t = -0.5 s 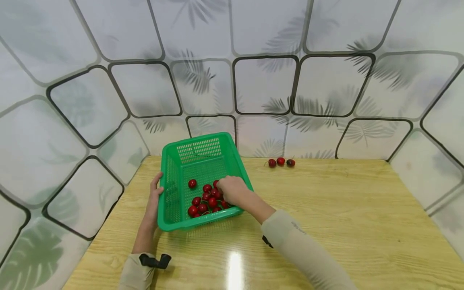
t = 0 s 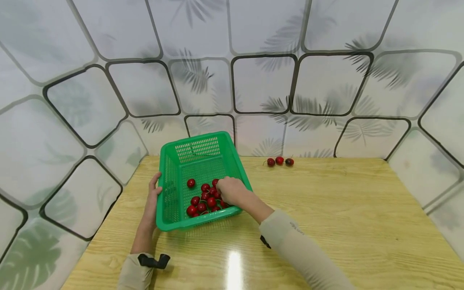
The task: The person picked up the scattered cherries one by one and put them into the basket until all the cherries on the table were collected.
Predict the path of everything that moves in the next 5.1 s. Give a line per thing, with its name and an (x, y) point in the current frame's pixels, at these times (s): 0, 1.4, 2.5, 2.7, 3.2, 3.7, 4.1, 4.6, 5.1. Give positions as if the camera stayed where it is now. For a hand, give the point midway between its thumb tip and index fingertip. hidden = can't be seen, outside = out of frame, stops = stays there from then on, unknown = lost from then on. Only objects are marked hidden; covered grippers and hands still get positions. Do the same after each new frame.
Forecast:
right hand: (223, 195) (214, 184) (259, 165) (260, 164) (263, 166) (265, 172) (267, 171) (271, 171) (272, 173)

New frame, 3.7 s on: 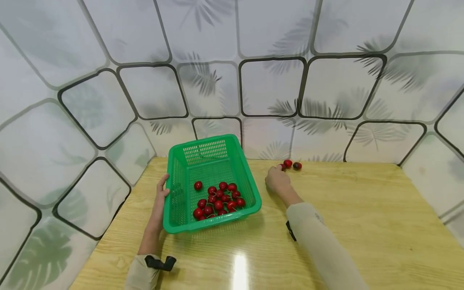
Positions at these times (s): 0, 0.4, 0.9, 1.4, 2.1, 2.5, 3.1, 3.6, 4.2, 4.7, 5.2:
red cherry: (282, 167) (283, 165) (283, 165) (285, 166) (268, 163) (254, 161) (225, 180) (203, 194) stops
right hand: (272, 175) (274, 174) (278, 174) (279, 176) (267, 167) (252, 168) (206, 196) (205, 203) (203, 197) stops

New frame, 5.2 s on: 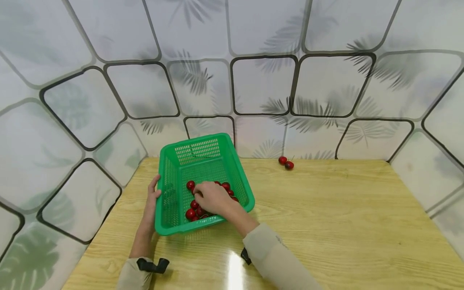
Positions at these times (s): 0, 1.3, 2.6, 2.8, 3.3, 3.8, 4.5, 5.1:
red cherry: (283, 160) (283, 160) (283, 160) (282, 160) (283, 159) (282, 159) (264, 160) (228, 168)
right hand: (195, 195) (196, 186) (286, 161) (285, 162) (287, 167) (285, 161) (265, 157) (231, 168)

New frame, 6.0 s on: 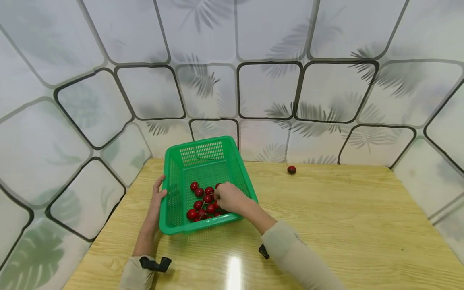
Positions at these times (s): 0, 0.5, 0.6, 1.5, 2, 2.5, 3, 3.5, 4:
right hand: (219, 202) (219, 206) (219, 205) (221, 201) (222, 204) (222, 178) (281, 158) (280, 165) (263, 148)

